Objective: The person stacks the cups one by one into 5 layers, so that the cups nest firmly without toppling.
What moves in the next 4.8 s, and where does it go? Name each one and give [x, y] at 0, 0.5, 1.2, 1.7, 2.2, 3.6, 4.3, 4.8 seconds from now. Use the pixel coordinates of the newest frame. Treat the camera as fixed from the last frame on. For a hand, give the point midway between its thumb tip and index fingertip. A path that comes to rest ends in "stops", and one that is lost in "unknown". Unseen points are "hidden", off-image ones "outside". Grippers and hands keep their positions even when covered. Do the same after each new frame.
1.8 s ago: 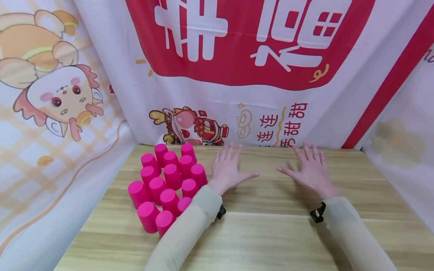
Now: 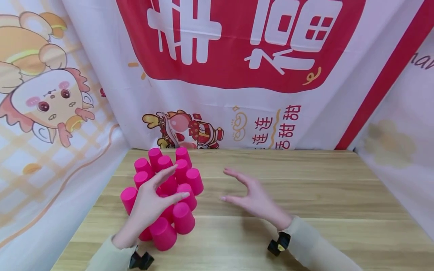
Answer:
pink plastic cup: [183, 218] [183, 218] [183, 218] [183, 214] [191, 211] [256, 175] [293, 167] [306, 166]
pink plastic cup: [163, 233] [163, 233] [163, 233] [163, 228] [170, 220] [206, 220] [207, 220] [213, 209]
left hand: [178, 176] [160, 196] [155, 216] [162, 220] [166, 210] [203, 213] [204, 212] [212, 203]
right hand: [218, 183] [196, 200] [181, 209] [178, 209] [185, 205] [255, 169] [293, 159] [306, 158]

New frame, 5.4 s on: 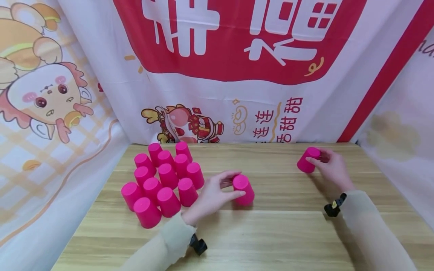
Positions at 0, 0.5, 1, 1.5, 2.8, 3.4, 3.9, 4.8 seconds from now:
pink plastic cup: [243, 190] [267, 180] [279, 166] [289, 163] [293, 160] stops
left hand: [240, 181] [265, 170] [276, 157] [289, 155] [287, 159] [286, 158] [283, 152] [244, 163]
right hand: [307, 154] [307, 153] [307, 153] [308, 152] [307, 153] [315, 150] [312, 138] [266, 153]

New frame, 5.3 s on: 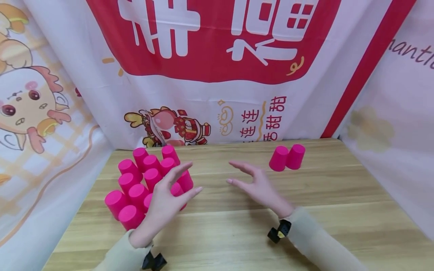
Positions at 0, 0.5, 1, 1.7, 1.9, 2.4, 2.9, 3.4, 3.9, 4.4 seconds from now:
pink plastic cup: [177, 192] [177, 192] [177, 192] [175, 196] [175, 196] [178, 196] [198, 187] [216, 180] [232, 171] [252, 154]
left hand: [193, 174] [165, 185] [139, 191] [129, 204] [132, 207] stops
right hand: [225, 170] [195, 188] [178, 192] [171, 190] [170, 188] [172, 189] [193, 181] [213, 174] [232, 164] [253, 148]

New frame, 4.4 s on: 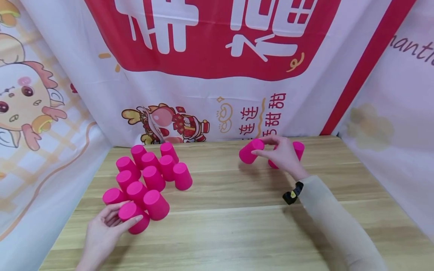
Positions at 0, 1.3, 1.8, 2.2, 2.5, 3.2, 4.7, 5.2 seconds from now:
pink plastic cup: [252, 151] [261, 155] stops
pink plastic cup: [134, 218] [184, 204] [201, 188] [214, 174] [220, 168] [238, 161] [245, 157] [245, 157]
left hand: [132, 208] [182, 192] [201, 177] [212, 163] [217, 157] [238, 151] [227, 145] [189, 157]

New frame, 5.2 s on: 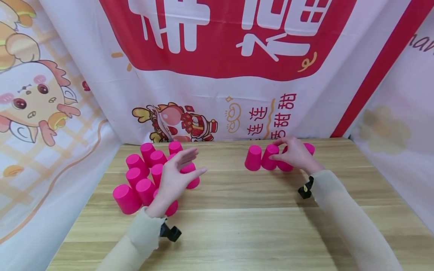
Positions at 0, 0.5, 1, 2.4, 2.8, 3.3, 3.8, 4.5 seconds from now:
pink plastic cup: [191, 175] [191, 175] [191, 175] [191, 175] [190, 174] [205, 168] [225, 158] [236, 159]
left hand: [197, 157] [157, 165] [145, 176] [147, 182] stops
right hand: [268, 150] [257, 144] [226, 163] [187, 169] [183, 166] [201, 160] [222, 151] [232, 151]

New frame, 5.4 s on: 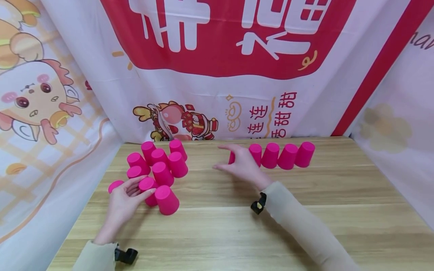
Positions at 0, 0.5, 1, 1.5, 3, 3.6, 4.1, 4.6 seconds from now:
pink plastic cup: [167, 199] [167, 199] [167, 199] [167, 200] [225, 169] [260, 152] [294, 140] [306, 137]
right hand: [213, 156] [173, 191] [162, 194] [162, 196] [222, 165] [259, 149] [292, 137] [305, 132]

